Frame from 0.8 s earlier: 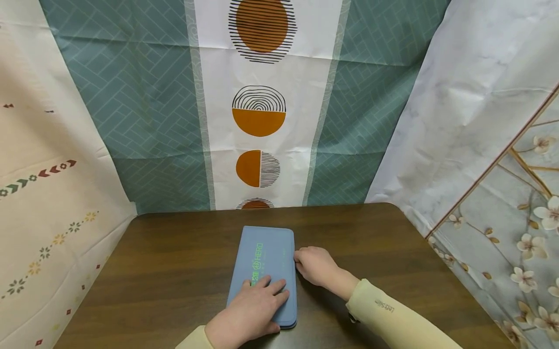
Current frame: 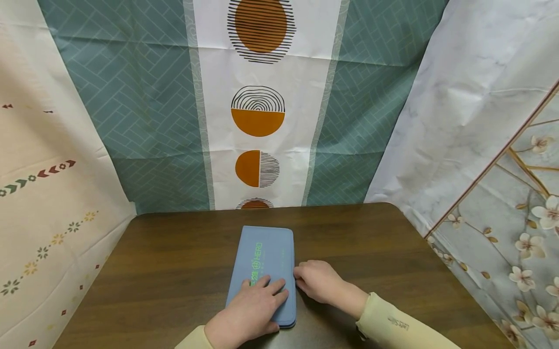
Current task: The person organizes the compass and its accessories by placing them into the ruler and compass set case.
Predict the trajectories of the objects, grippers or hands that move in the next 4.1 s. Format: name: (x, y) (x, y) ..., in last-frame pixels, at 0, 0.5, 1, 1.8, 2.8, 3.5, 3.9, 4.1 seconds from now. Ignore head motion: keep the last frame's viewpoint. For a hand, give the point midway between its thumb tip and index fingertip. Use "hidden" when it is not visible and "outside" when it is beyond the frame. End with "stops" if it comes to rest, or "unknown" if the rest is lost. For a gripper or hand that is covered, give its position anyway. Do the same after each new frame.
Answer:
left hand: (282, 313) (282, 313) (281, 313) (282, 313) (263, 309) (271, 300) (259, 307) (263, 303)
right hand: (297, 283) (297, 294) (297, 299) (298, 324) (299, 321) (312, 295) (316, 285) (315, 280)

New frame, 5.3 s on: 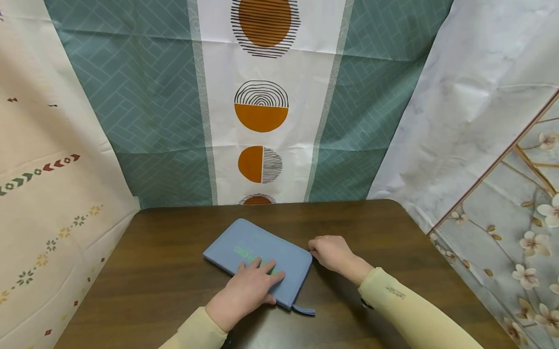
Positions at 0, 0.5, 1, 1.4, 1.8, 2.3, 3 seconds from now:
left hand: (278, 290) (278, 290) (280, 290) (284, 287) (285, 285) (287, 277) (288, 273)
right hand: (312, 255) (314, 268) (311, 276) (310, 280) (309, 286) (311, 287) (313, 281)

